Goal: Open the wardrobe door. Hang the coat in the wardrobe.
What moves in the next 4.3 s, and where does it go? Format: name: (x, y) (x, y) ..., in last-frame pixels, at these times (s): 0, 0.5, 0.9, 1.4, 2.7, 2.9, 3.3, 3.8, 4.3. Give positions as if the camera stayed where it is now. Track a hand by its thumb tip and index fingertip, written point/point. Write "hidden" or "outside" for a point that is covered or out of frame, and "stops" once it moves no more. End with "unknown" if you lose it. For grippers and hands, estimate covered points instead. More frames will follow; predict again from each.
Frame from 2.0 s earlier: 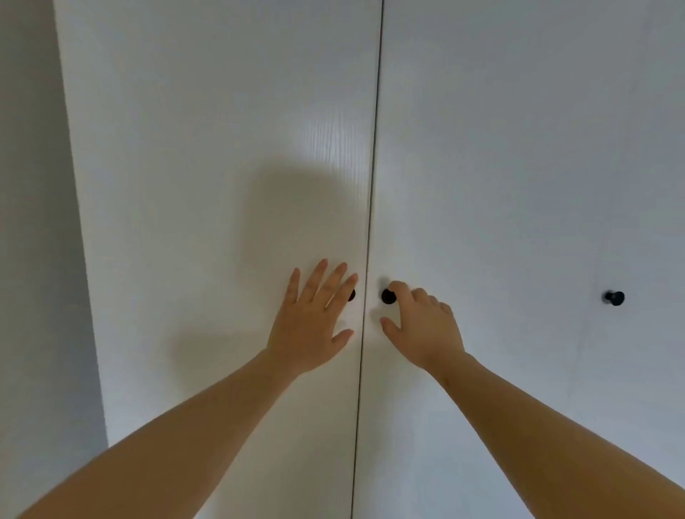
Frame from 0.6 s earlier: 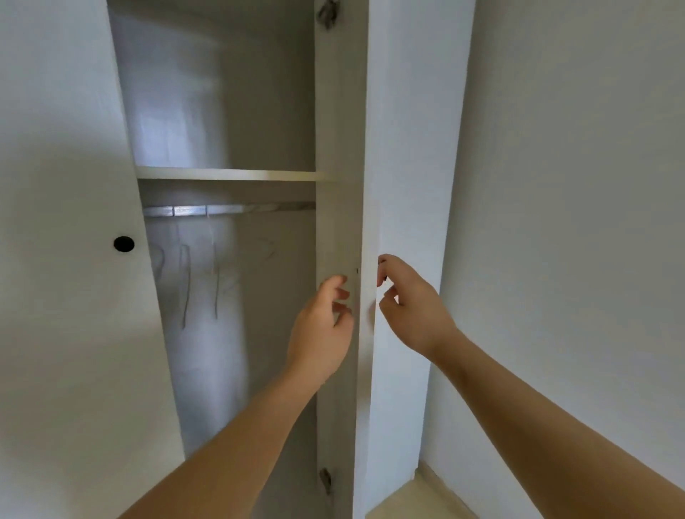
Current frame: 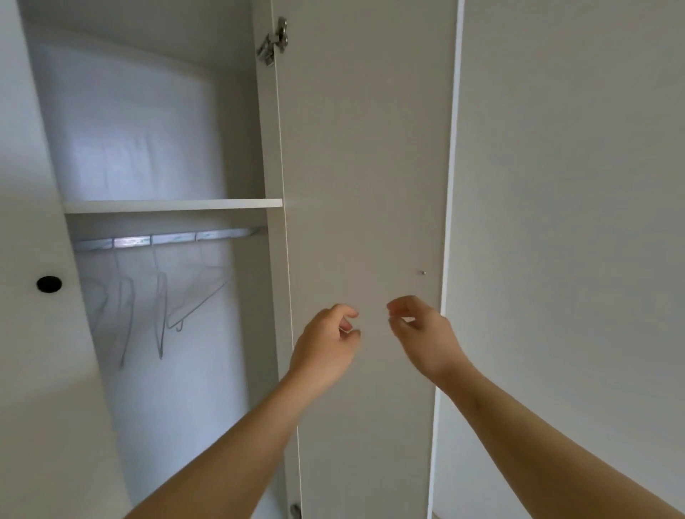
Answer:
white wardrobe door with black knob: (37, 289) (37, 289) (37, 289) outside hidden hidden hidden hidden hidden
left hand: (354, 325)/(358, 310) (104, 308)/(109, 297) (56, 288)/(59, 275) outside unknown
right hand: (392, 314)/(384, 302) (186, 309)/(172, 309) (123, 306)/(107, 302) (73, 335)/(48, 331) unknown

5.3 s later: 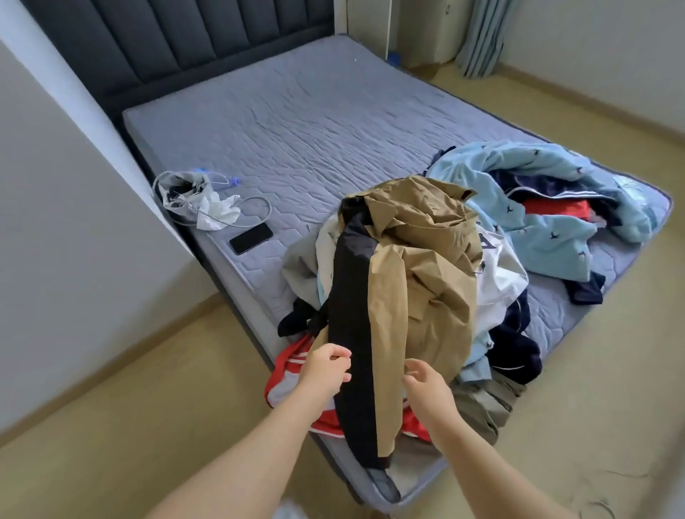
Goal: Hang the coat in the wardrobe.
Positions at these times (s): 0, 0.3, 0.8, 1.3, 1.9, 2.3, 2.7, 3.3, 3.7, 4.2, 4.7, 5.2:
tan and black coat: (401, 289) (401, 289) (401, 289) (401, 289) (399, 282) (401, 296) (406, 304) (391, 199) outside (386, 178) (395, 196) (350, 125)
left hand: (343, 356)/(351, 351) (356, 321)/(363, 316) (361, 295)/(361, 289) (390, 289)/(356, 270) (377, 275)/(391, 266) (395, 277)/(408, 282) (372, 238)/(379, 257) outside unknown
right hand: (406, 373)/(404, 356) (420, 340)/(418, 326) (424, 323)/(423, 311) (460, 316)/(455, 303) (425, 258)/(425, 265) (417, 271)/(411, 269) (430, 265)/(430, 261) (406, 47)/(402, 26) outside outside (445, 26)/(441, 23) outside

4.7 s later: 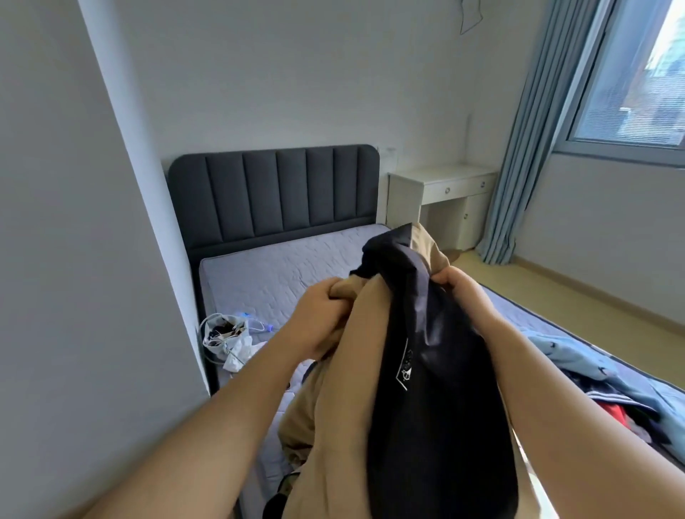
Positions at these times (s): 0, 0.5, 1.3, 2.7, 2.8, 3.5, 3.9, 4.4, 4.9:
tan and black coat: (401, 380) (363, 323) (363, 377) (330, 462) (334, 461) (350, 465) (326, 450) (283, 373) (252, 362)
left hand: (349, 302)/(360, 299) (329, 159)/(318, 155) (347, 259)/(343, 252) (354, 340)/(349, 321) (343, 334)/(341, 315) (299, 368)/(307, 372) (300, 336)/(317, 331) (223, 226)/(241, 219) (167, 240)/(184, 233)
right hand: (428, 280)/(423, 282) (363, 217)/(389, 164) (383, 274)/(396, 268) (330, 387)/(337, 368) (362, 374)/(357, 371) (421, 378)/(421, 376) (324, 382)/(332, 361) (299, 306)/(294, 258) (321, 289)/(302, 268)

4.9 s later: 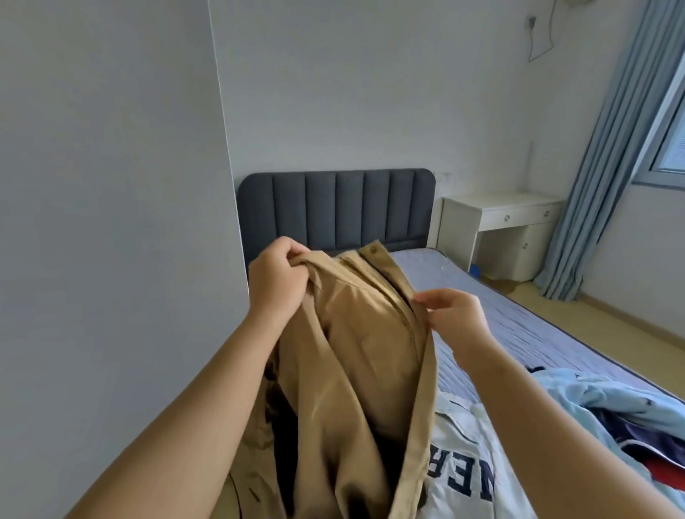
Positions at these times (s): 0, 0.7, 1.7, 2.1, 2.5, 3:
tan and black coat: (342, 385) (330, 445) outside hidden hidden hidden
left hand: (293, 259)/(309, 254) (307, 362)/(289, 344) outside unknown
right hand: (431, 319)/(412, 295) (355, 345)/(337, 321) (288, 506)/(302, 518) outside unknown

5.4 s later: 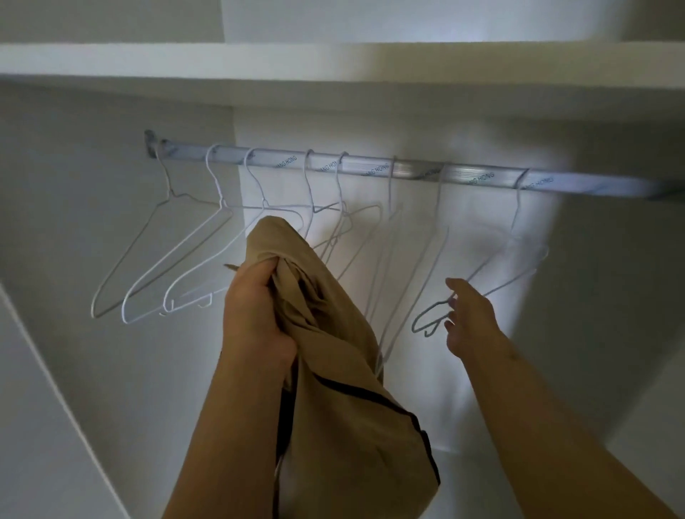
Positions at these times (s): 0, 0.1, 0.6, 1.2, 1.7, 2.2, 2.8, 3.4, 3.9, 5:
white wire hanger: (492, 273) (489, 272) (482, 244) (424, 424) outside outside outside outside outside outside
right hand: (438, 278)/(438, 288) (441, 277)/(444, 282) (467, 287)/(465, 260) (354, 485)/outside outside outside outside outside outside outside

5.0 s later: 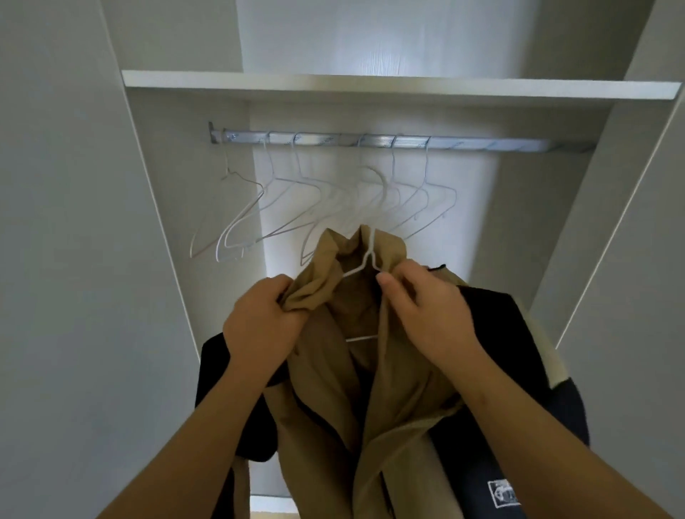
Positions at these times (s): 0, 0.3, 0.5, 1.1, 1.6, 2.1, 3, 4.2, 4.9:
tan and black coat: (375, 391) (359, 388) (354, 401) (359, 416) (357, 403) (340, 399) (353, 406) (195, 336) (197, 304)
white wire hanger: (366, 284) (376, 277) (373, 293) (377, 298) (397, 290) (376, 282) (363, 310) (155, 249) (160, 238)
white wire hanger: (262, 212) (262, 212) (262, 212) (262, 212) (262, 212) (262, 212) (262, 212) (259, 202) (268, 191)
left hand: (304, 288)/(297, 303) (307, 272)/(300, 282) (312, 286)/(301, 298) (379, 437)/(364, 412) (341, 294)/(333, 291) (321, 289)/(320, 285) (305, 303)/(313, 298) (160, 253)/(174, 254) (166, 241)/(173, 238)
right hand: (380, 267)/(387, 290) (441, 267)/(436, 306) (426, 275)/(421, 324) (419, 289)/(426, 339) (445, 277)/(445, 328) (385, 316)/(398, 323) (371, 328)/(379, 351) (228, 232)/(224, 233) (206, 229)/(226, 212)

